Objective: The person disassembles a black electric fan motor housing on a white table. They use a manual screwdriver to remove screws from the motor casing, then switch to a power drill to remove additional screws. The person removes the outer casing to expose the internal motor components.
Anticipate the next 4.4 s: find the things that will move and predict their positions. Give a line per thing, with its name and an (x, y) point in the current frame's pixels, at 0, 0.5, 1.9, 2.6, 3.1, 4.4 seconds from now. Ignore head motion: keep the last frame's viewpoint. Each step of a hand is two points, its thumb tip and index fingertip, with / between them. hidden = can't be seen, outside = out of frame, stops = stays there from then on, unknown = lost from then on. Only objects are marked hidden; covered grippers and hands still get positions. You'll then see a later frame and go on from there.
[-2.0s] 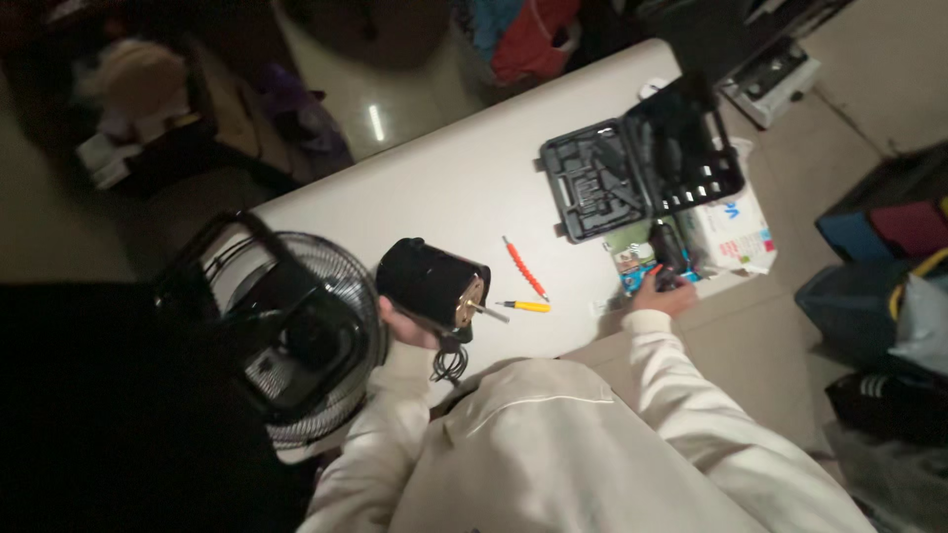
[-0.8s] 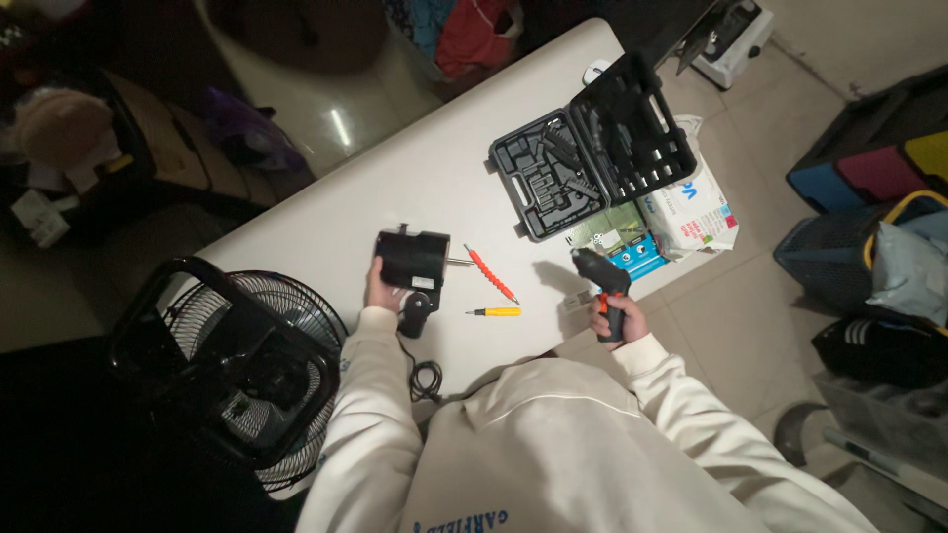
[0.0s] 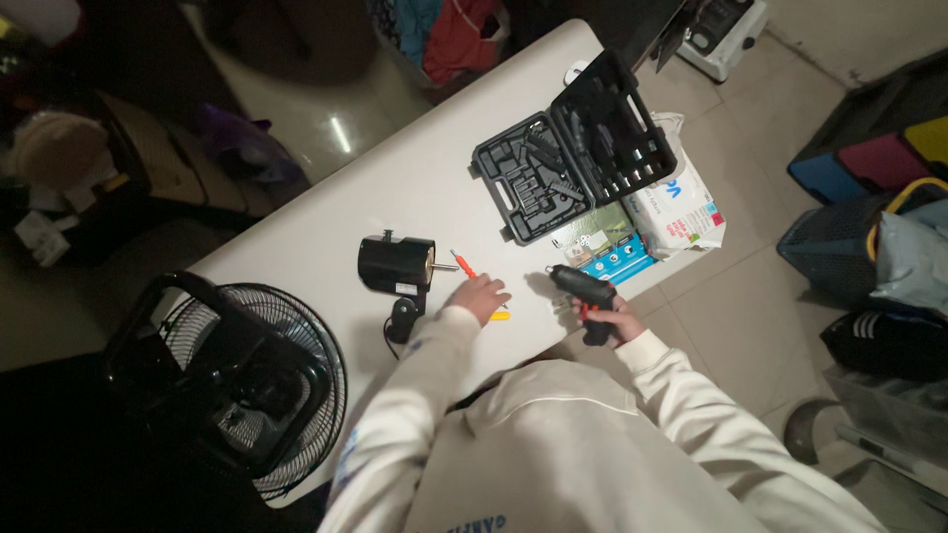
black and orange cordless drill: (588, 295) (592, 288) (628, 260) (600, 274) (536, 314) (533, 316)
orange flexible extension shaft: (471, 274) (481, 275) (509, 282) stops
long metal screwdriver bit: hidden hidden (518, 202) (517, 250) (447, 307) (458, 274)
left hand: (497, 298)/(510, 292) (524, 280)/(527, 274) (527, 207)/(513, 205) (525, 248)/(526, 243) (457, 299)/(474, 292) (362, 286)/(345, 271)
right hand: (585, 308)/(576, 281) (586, 300)/(575, 272) (624, 280)/(619, 258) (607, 302)/(609, 268) (557, 342)/(543, 304) (536, 354)/(516, 317)

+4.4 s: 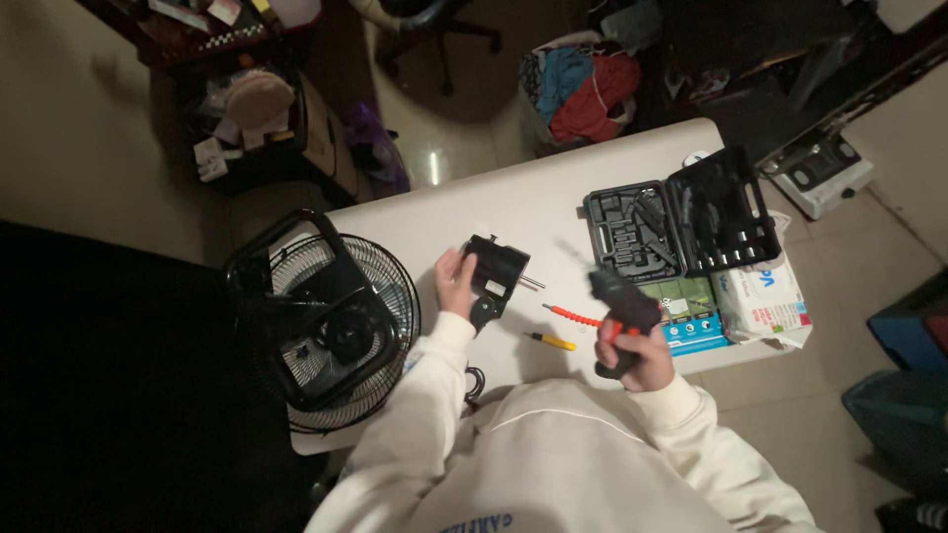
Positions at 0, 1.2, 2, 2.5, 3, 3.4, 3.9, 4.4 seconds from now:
black fan motor housing: (493, 269) (511, 265) (490, 306) (471, 311) (453, 293) (440, 269) (452, 272) (452, 275)
black and orange cordless drill: (627, 308) (610, 280) (536, 278) (511, 289) (564, 304) (600, 371) (551, 383) (546, 376)
long metal screwdriver bit: (572, 255) (597, 220) (487, 224) (446, 237) (495, 248) (492, 313) (460, 336) (468, 329)
left hand: (476, 251)/(460, 240) (516, 284)/(476, 260) (459, 310)/(486, 294) (430, 321)/(464, 301) (407, 299)/(440, 281) (375, 283)/(416, 258) (392, 307)/(413, 260) (400, 324)/(409, 265)
right hand: (621, 340)/(610, 306) (587, 316)/(591, 301) (530, 326)/(525, 306) (513, 336)/(504, 312) (558, 348)/(554, 321) (604, 418)/(607, 369) (561, 432)/(550, 352) (563, 426)/(556, 346)

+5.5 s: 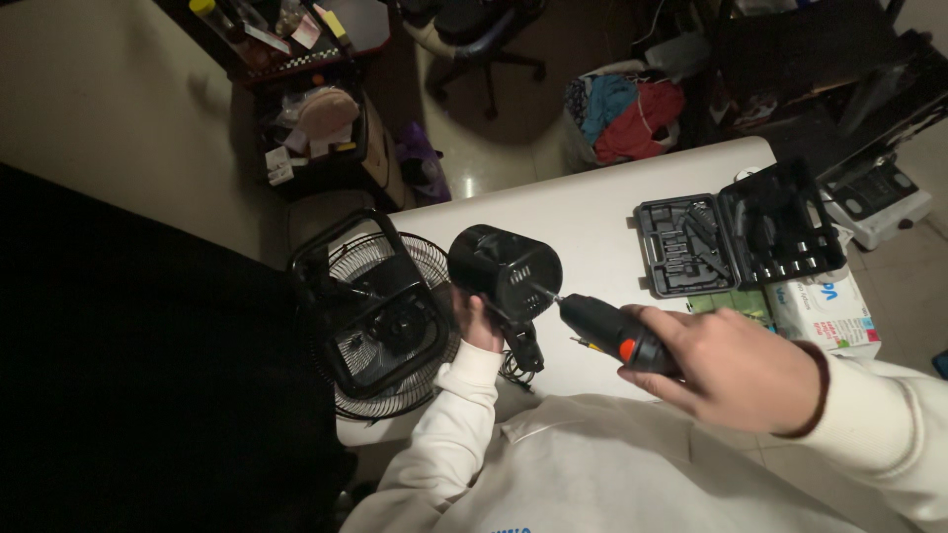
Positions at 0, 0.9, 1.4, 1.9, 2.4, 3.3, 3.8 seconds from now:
black and orange cordless drill: (615, 333) (609, 357) (604, 361) (622, 318) (612, 317) (597, 336) (586, 327)
left hand: (476, 301)/(465, 260) (477, 297)/(498, 260) (479, 297)/(504, 256) (470, 304)/(474, 258) (468, 300)/(465, 259) (465, 297)/(477, 255) (468, 289)/(474, 254)
right hand: (625, 382)/(621, 313) (655, 412)/(637, 331) (651, 415)/(629, 336) (621, 354)/(635, 324) (610, 355)/(630, 305) (605, 383)/(606, 319) (602, 367)/(601, 319)

